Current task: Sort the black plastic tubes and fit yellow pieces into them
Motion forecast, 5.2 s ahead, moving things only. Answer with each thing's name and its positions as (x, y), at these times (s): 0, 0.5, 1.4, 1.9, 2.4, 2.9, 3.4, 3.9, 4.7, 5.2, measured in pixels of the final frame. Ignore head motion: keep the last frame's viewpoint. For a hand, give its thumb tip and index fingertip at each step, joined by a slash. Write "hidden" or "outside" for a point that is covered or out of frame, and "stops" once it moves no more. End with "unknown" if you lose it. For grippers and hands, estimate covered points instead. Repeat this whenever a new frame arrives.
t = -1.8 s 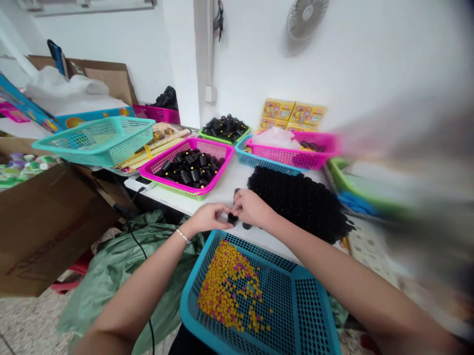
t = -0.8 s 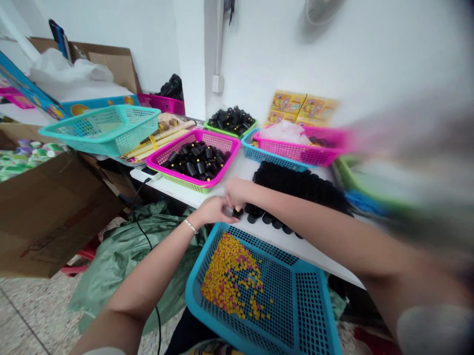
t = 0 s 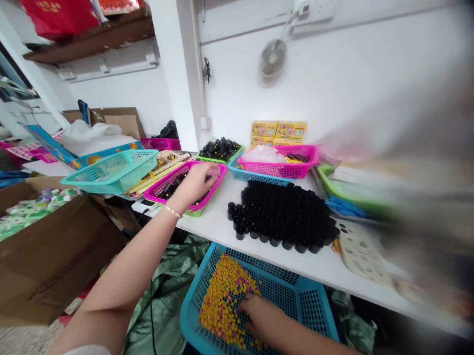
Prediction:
black plastic tube: (231, 215) (226, 221) (222, 229) (222, 229) (221, 231) (221, 230) (222, 228) (222, 229) hidden hidden
left hand: (219, 178)/(221, 171) (230, 226)/(230, 218) (224, 237)/(227, 216) (224, 238)/(227, 215) (222, 237)/(227, 217) (223, 237)/(227, 219) (223, 237)/(225, 223) (223, 237)/(226, 216) (231, 216)/(233, 218) (229, 216)/(230, 219)
right hand: (251, 327)/(242, 315) (252, 316)/(246, 321) (226, 227)/(225, 219) (225, 225)/(221, 224) (225, 229)/(218, 234) (222, 228)/(216, 230) (224, 223)/(219, 224) (227, 214)/(224, 214) (274, 286)/(268, 284) unknown

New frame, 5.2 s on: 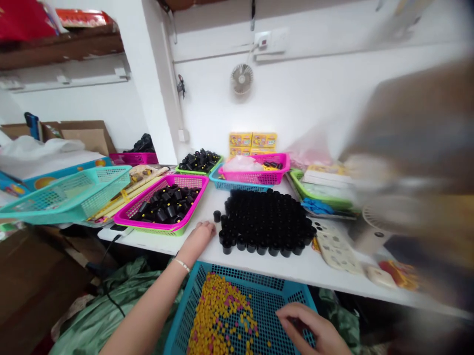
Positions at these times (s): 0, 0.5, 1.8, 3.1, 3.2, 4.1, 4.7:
black plastic tube: hidden hidden (273, 335) outside outside (215, 280) hidden

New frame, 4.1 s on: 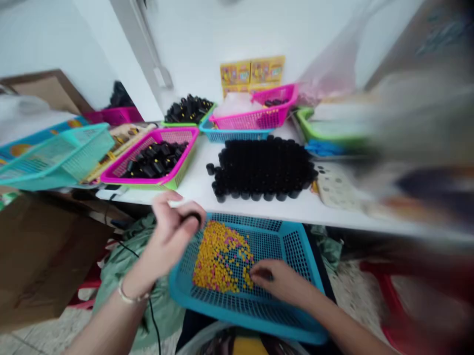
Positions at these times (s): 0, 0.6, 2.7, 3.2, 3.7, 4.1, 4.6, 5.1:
black plastic tube: (210, 169) (210, 167) (203, 191) (204, 189) (206, 205) (231, 251) (244, 279) (249, 289)
small yellow plastic piece: hidden hidden (200, 189) (201, 195) (203, 203) (237, 247) (259, 276) (256, 289)
left hand: (191, 214)/(181, 199) (201, 169)/(214, 162) (203, 199)/(199, 180) (205, 195)/(199, 196) (208, 210)/(196, 182) (237, 253)/(238, 242) (254, 287)/(244, 275) (256, 294)/(252, 282)
right hand: (253, 272)/(250, 274) (257, 289)/(252, 293) (184, 172)/(188, 171) (234, 250)/(228, 253) (231, 239)/(224, 235) (246, 240)/(231, 242) (262, 266)/(256, 277) (256, 295)/(258, 281)

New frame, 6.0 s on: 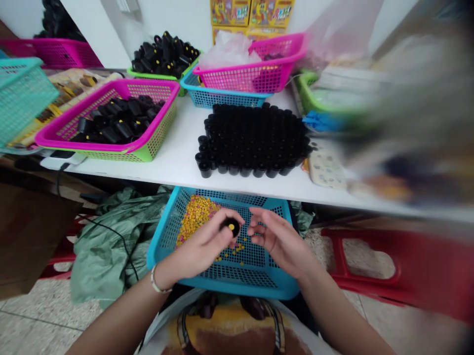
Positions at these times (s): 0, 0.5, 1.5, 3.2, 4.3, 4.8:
black plastic tube: hidden hidden (189, 173) (191, 175) (162, 140) (162, 140)
right hand: (260, 218)/(250, 214) (239, 261)/(232, 252) (190, 168)/(185, 171) (182, 164)/(177, 162) (223, 240)/(221, 248) (193, 165)/(191, 170)

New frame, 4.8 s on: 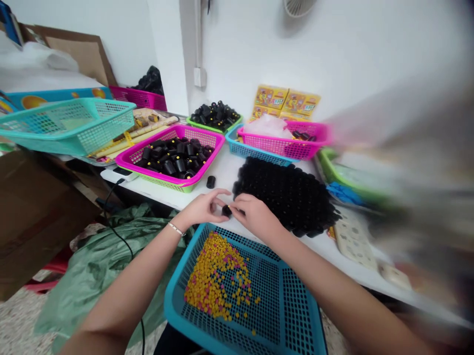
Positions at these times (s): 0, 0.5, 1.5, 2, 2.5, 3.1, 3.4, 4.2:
black plastic tube: (227, 210) (225, 210) (226, 211) (226, 210) (220, 197) (214, 183) stops
black plastic tube: hidden hidden hidden hidden hidden (233, 196) (230, 210) (228, 211)
small yellow plastic piece: hidden (228, 210) (227, 209) (227, 209) (221, 195) (215, 180) stops
left hand: (228, 220)/(230, 195) (227, 220)/(230, 195) (227, 223)/(230, 191) (226, 220)/(226, 198) (221, 203)/(222, 197) (235, 205)/(236, 198) (230, 220)/(231, 202) (230, 220)/(233, 197)

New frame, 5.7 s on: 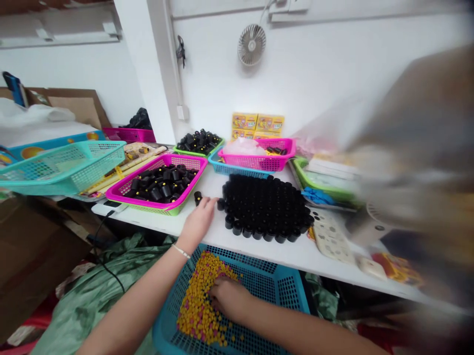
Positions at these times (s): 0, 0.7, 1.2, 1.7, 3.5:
black plastic tube: (221, 204) (215, 225) (216, 227) (216, 226) hidden
left hand: (212, 209)/(216, 197) (218, 234)/(216, 207) (217, 236)/(214, 203) (217, 235)/(210, 200) (217, 234)/(212, 207)
right hand: (216, 303)/(214, 303) (223, 228)/(216, 233) (216, 224)/(213, 222) (210, 222)/(208, 220) (205, 208)/(207, 209)

